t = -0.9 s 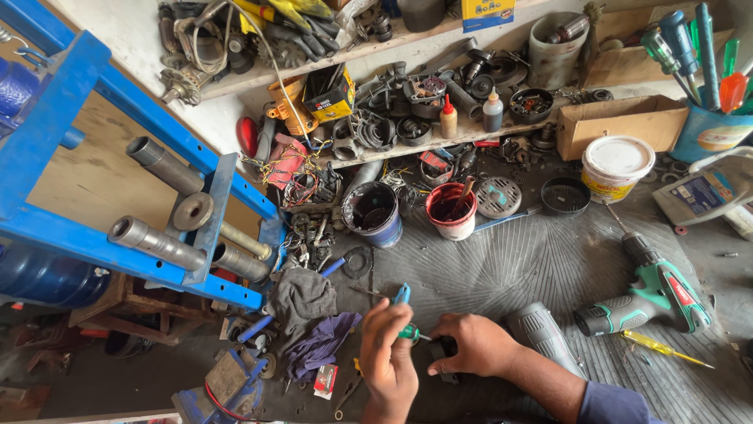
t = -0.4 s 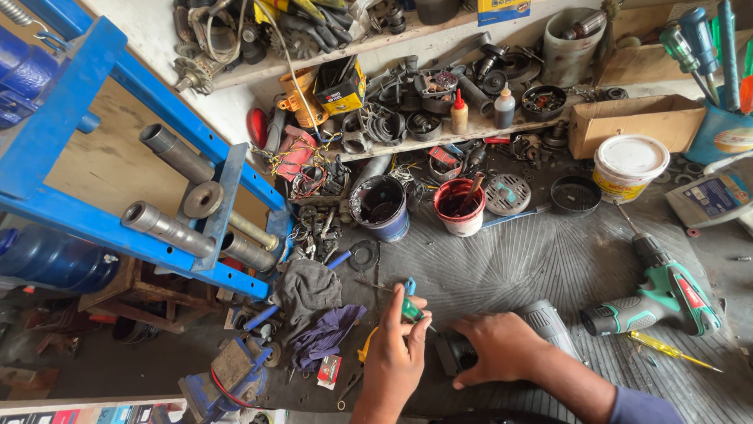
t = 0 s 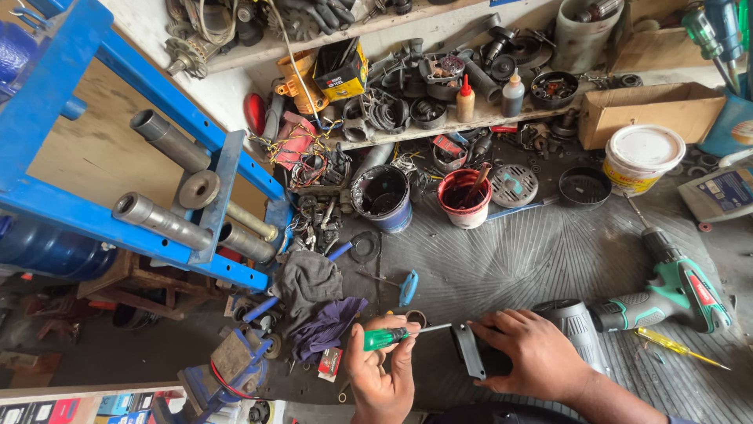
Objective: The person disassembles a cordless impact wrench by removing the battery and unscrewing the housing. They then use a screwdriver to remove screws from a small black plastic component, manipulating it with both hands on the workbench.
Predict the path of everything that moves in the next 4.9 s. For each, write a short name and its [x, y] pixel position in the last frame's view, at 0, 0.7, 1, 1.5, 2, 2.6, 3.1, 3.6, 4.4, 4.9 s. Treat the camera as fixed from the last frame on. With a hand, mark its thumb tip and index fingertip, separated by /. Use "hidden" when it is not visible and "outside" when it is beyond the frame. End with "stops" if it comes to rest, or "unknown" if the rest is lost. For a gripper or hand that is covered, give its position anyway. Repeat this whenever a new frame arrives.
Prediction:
green-handled screwdriver: [395, 336] [407, 341] [408, 340] [414, 341] [425, 336] [434, 307] [422, 325] [431, 342] [445, 319] [453, 293]
black and grey impact wrench housing: [485, 352] [478, 360] [479, 361] [478, 360] [477, 355] [477, 353] [478, 360] [485, 364] [511, 350] [529, 344]
left hand: [408, 341]/[357, 324] [417, 346]/[373, 322] [417, 345]/[374, 321] [425, 346]/[386, 323] [446, 339]/[428, 316] [461, 303]/[451, 284] [438, 333]/[404, 298] [449, 349]/[412, 322] [471, 332]/[458, 298] [472, 305]/[445, 258]
right hand: [484, 386]/[468, 320] [482, 393]/[461, 327] [481, 393]/[461, 328] [481, 394]/[462, 328] [479, 387]/[462, 325] [480, 385]/[465, 326] [484, 392]/[465, 329] [491, 394]/[473, 332] [516, 386]/[504, 331] [537, 384]/[524, 338]

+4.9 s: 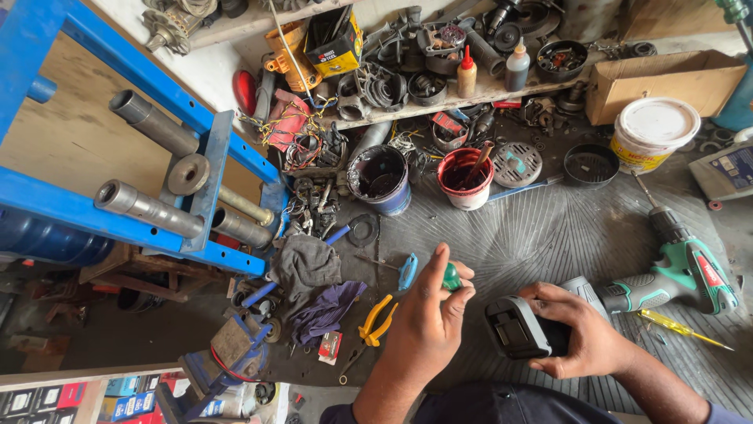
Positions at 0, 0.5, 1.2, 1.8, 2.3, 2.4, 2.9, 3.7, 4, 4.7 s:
green-handled screwdriver: [451, 279] [455, 310] [441, 307] [421, 292] [423, 298] [424, 297] [428, 302] [440, 299] [441, 288] [429, 292]
black and grey impact wrench housing: [529, 329] [532, 323] [495, 328] [474, 333] [471, 333] [472, 334] [477, 341] [465, 337] stops
left hand: [470, 291]/[442, 243] [485, 311]/[486, 305] [460, 311]/[458, 304] [432, 300]/[405, 265] [434, 304]/[412, 277] [436, 304]/[416, 277] [455, 310]/[437, 285] [448, 308]/[455, 283] [449, 293]/[459, 269] [452, 295]/[458, 271]
right hand: [537, 368]/[524, 321] [538, 360]/[527, 287] [495, 358]/[473, 296] [465, 366]/[457, 298] [466, 368]/[459, 298] [467, 367]/[461, 300] [473, 372]/[465, 307] [452, 311]/[448, 298] [449, 310]/[447, 284] [439, 305]/[442, 286]

